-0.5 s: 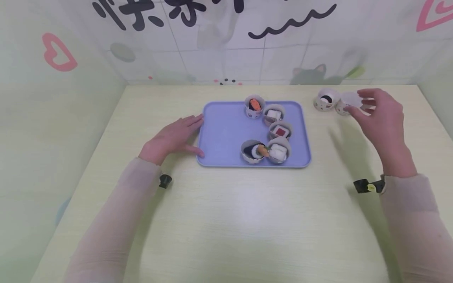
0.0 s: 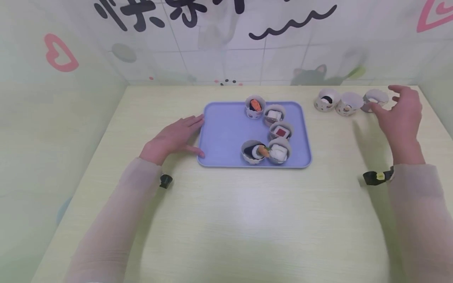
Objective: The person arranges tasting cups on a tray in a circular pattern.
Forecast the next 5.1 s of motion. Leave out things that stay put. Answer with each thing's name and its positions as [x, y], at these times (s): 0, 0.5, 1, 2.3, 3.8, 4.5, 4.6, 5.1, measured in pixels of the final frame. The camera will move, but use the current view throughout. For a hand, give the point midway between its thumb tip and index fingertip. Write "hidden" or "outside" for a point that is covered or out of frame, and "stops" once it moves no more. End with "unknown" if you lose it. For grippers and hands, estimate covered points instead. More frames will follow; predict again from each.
paper cup with yellow-centered sushi: [375, 101] [375, 101] [375, 100] [376, 95] [295, 107] [253, 122] [249, 123] [238, 130]
right hand: [374, 93] [375, 93] [370, 98] [371, 93] [289, 107] [246, 121] [242, 122] [230, 130]

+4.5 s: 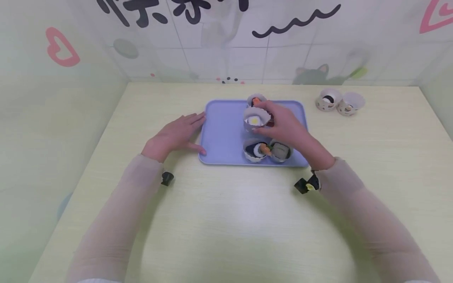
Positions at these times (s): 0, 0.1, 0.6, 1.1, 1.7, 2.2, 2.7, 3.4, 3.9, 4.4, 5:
paper cup with yellow-centered sushi: [256, 120] [252, 121] [240, 129] [236, 136] [234, 139] stops
white patterned paper cup: [350, 104] [350, 104] [350, 104] [350, 104] [350, 104] [350, 104] [350, 104] [350, 104] [350, 104] [350, 104] [361, 97]
right hand: [249, 119] [245, 121] [232, 128] [228, 136] [229, 136] [238, 126] [255, 118] [285, 113] [308, 109] [322, 107] [327, 98]

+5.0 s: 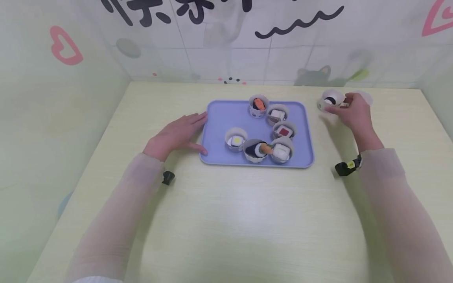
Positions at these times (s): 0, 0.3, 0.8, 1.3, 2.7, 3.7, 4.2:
paper cup with seaweed-banded sushi: [331, 101] [331, 102] [330, 101] [329, 100] [297, 96] [243, 113] [236, 124]
right hand: [329, 99] [328, 99] [326, 99] [325, 98] [290, 94] [236, 113] [229, 121]

